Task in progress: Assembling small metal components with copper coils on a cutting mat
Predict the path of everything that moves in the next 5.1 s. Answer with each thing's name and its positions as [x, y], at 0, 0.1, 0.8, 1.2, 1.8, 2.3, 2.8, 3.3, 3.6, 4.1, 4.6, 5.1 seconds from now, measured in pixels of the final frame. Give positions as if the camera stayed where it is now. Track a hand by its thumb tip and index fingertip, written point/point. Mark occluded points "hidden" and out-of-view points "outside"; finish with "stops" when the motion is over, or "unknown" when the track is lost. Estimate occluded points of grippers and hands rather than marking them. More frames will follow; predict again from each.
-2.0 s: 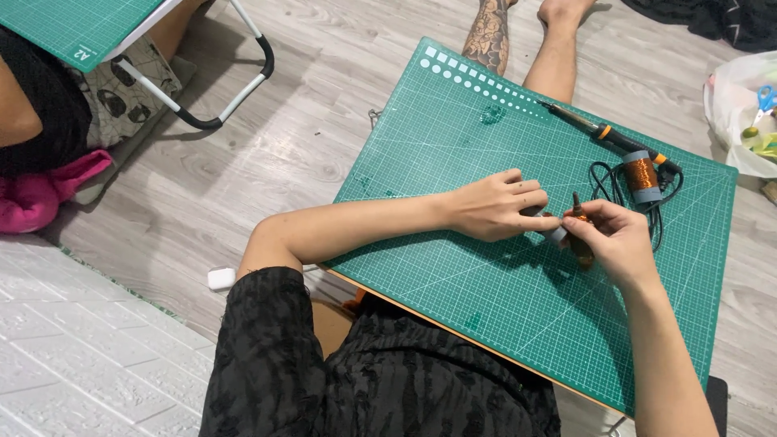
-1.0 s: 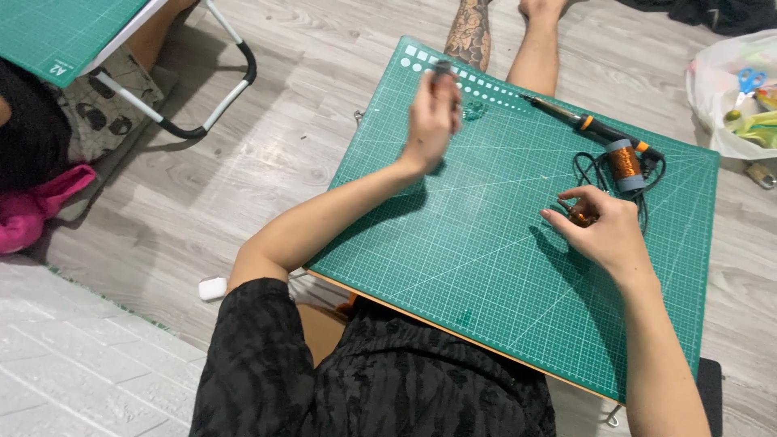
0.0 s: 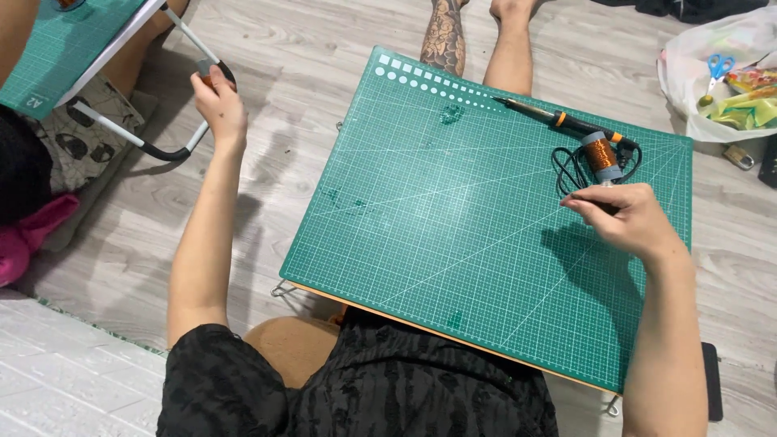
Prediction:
slim grey tube with copper coil: [206, 75] [203, 75] [467, 171] [543, 170] [482, 159] [482, 189] [496, 238] [491, 194] [485, 183] [494, 220] [493, 192] [501, 216]
brown screwdriver wrapped with copper wire: [605, 208] [596, 212] [581, 231] [572, 243] stops
left hand: [211, 68]/[221, 78] [208, 67]/[216, 76] [460, 134]/[483, 157] [551, 189]/[558, 154] [493, 163]/[497, 159] [485, 196]/[498, 193] [497, 243]/[512, 224] [499, 207]/[499, 183] [496, 190]/[495, 167] [498, 236]/[505, 213] [494, 201]/[491, 180] [501, 228]/[508, 204]
right hand: [577, 207]/[568, 199] [566, 210]/[558, 202] [545, 192]/[546, 186] [500, 272]/[496, 222] [509, 203]/[487, 202] [519, 205]/[504, 201] [515, 200]/[515, 192] [515, 200]/[508, 203] [511, 208]/[502, 206] [520, 204]/[514, 202] [508, 207]/[506, 208] [520, 212]/[515, 208]

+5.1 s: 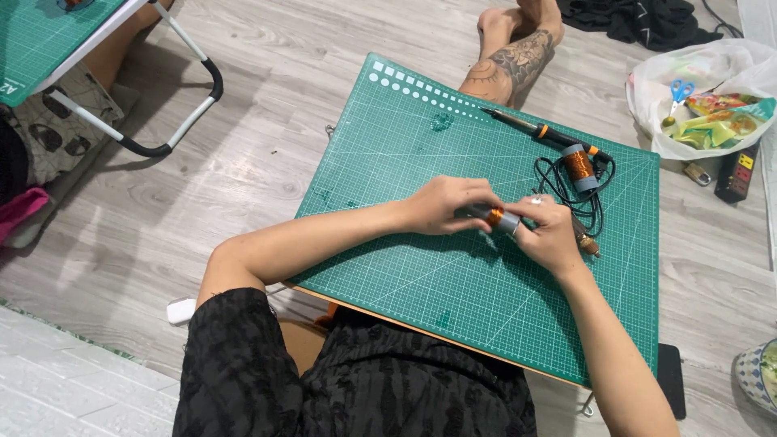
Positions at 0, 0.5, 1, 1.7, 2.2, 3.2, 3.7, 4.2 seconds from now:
slim grey tube with copper coil: [493, 217] [487, 198] [494, 220] [486, 192] [492, 227] [488, 192] [495, 212] [491, 211]
brown screwdriver wrapped with copper wire: [580, 234] [580, 234] [580, 234] [580, 234] [580, 234] [580, 234] [580, 234] [550, 224]
left hand: [493, 228]/[500, 206] [485, 206]/[488, 185] [490, 229]/[502, 207] [488, 201]/[492, 178] [490, 236]/[502, 215] [483, 201]/[484, 181] [492, 218]/[498, 200] [485, 218]/[494, 196]

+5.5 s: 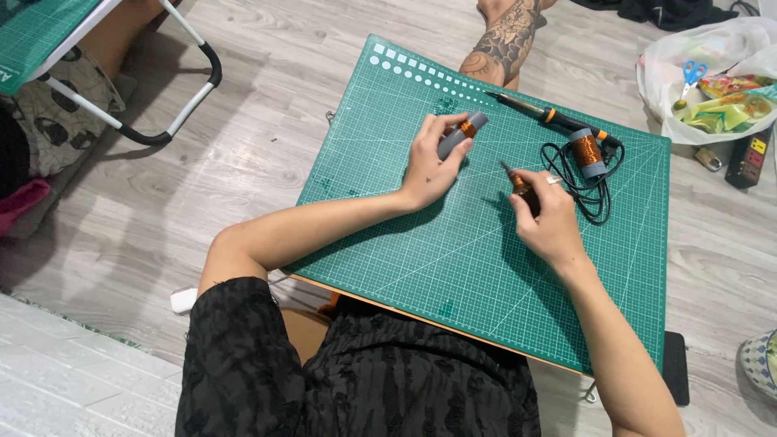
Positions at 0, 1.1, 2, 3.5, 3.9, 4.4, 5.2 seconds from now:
slim grey tube with copper coil: [461, 135] [489, 169] [460, 109] [470, 122] [486, 156] [463, 110] [435, 88]
brown screwdriver wrapped with copper wire: [526, 194] [518, 204] [552, 190] [584, 179] [568, 191] [541, 198] [536, 210]
left hand: [467, 140]/[467, 117] [497, 177]/[507, 145] [465, 111]/[468, 87] [478, 130]/[487, 102] [476, 164]/[493, 148] [472, 116]/[476, 87] [438, 96]/[440, 71]
right hand: [511, 195]/[511, 173] [499, 207]/[503, 184] [536, 186]/[536, 171] [558, 175]/[567, 151] [540, 186]/[547, 158] [524, 202]/[527, 178] [522, 214]/[517, 193]

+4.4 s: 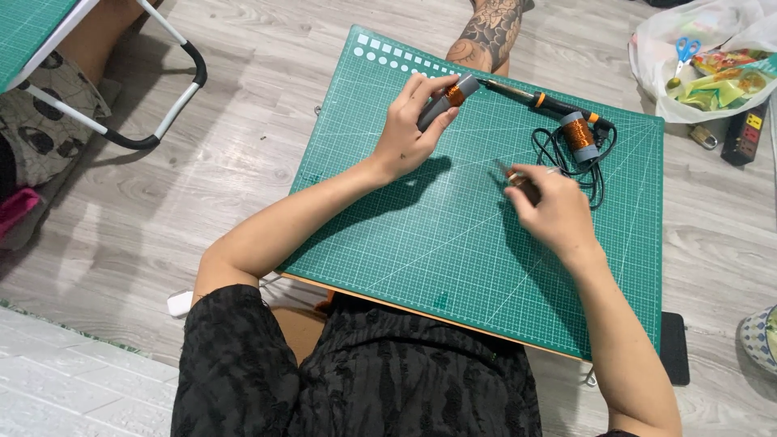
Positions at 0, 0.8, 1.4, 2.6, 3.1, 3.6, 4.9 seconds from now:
slim grey tube with copper coil: [447, 102] [418, 81] [412, 79] [448, 103] [472, 140] [448, 99] [445, 98]
brown screwdriver wrapped with copper wire: [527, 188] [522, 200] [572, 176] [545, 188] [570, 195] stops
left hand: [456, 108]/[458, 77] [422, 88]/[422, 62] [416, 86]/[413, 63] [454, 111]/[457, 82] [477, 147]/[492, 119] [453, 110]/[457, 72] [446, 107]/[454, 79]
right hand: [514, 192]/[516, 168] [512, 205]/[506, 184] [546, 181]/[550, 150] [520, 182]/[524, 154] [486, 196]/[481, 163] [514, 193]/[499, 179] [507, 203]/[487, 186]

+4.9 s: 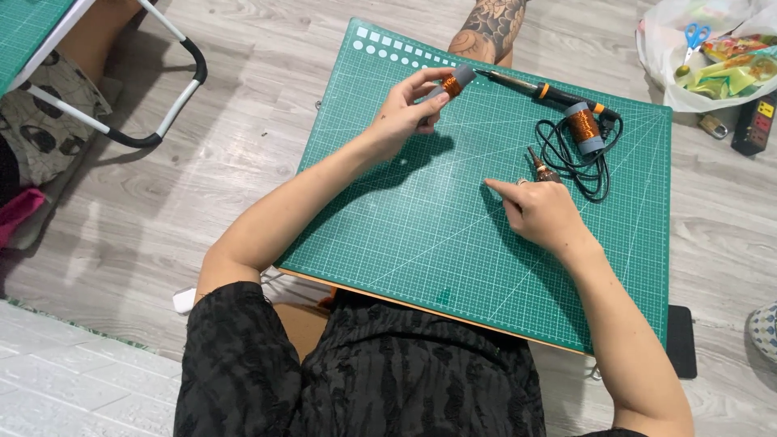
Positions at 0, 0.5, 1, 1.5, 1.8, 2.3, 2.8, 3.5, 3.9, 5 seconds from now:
slim grey tube with copper coil: [446, 90] [469, 162] [468, 229] [470, 133] [479, 148] [476, 186] [486, 181] [483, 167] [486, 190] [483, 174]
brown screwdriver wrapped with copper wire: [548, 177] [548, 177] [548, 177] [548, 177] [548, 177] [548, 177] [548, 177] [548, 177] [544, 184] [535, 201]
left hand: [447, 99]/[455, 70] [469, 157]/[489, 155] [464, 232]/[496, 198] [476, 140]/[482, 118] [476, 151]/[492, 131] [478, 199]/[484, 174] [485, 184]/[500, 171] [481, 171]/[488, 156] [485, 192]/[499, 180] [474, 185]/[489, 156]
right hand: [510, 197]/[490, 180] [538, 171]/[518, 162] [537, 162]/[536, 160] [502, 186]/[496, 188] [502, 179]/[494, 185] [492, 192]/[488, 193] [495, 192]/[504, 193] [496, 188]/[490, 188] [511, 181]/[505, 180] [493, 190]/[491, 186]

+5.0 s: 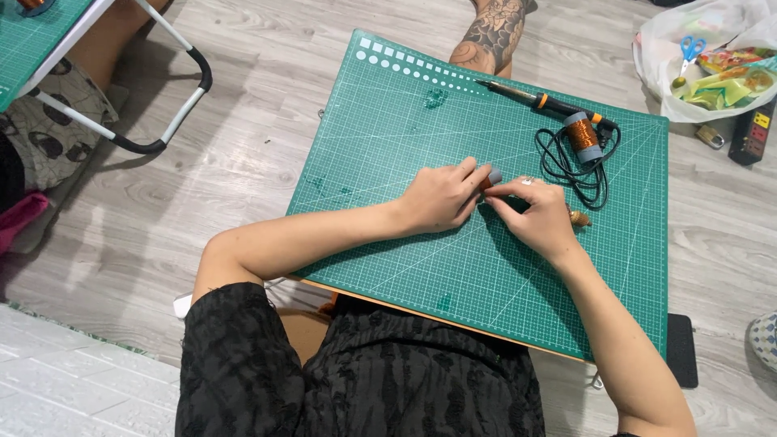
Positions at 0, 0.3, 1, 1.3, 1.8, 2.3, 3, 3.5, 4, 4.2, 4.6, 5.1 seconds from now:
slim grey tube with copper coil: [483, 182] [483, 177] [495, 188] [490, 197] [485, 200] [487, 195] [488, 194] [483, 196] [487, 192] [483, 196] [478, 203] [483, 197]
left hand: [475, 192]/[488, 165] [477, 187]/[491, 154] [486, 192]/[508, 167] [487, 208]/[509, 181] [481, 211]/[489, 188] [490, 205]/[493, 183] [490, 205]/[499, 179] [487, 208]/[488, 183] [490, 201]/[503, 175] [488, 209]/[501, 184] [481, 213]/[487, 192] [488, 207]/[491, 186]
right hand: [493, 197]/[490, 193] [493, 198]/[486, 192] [499, 190]/[502, 195] [503, 192]/[500, 191] [509, 199]/[498, 193] stops

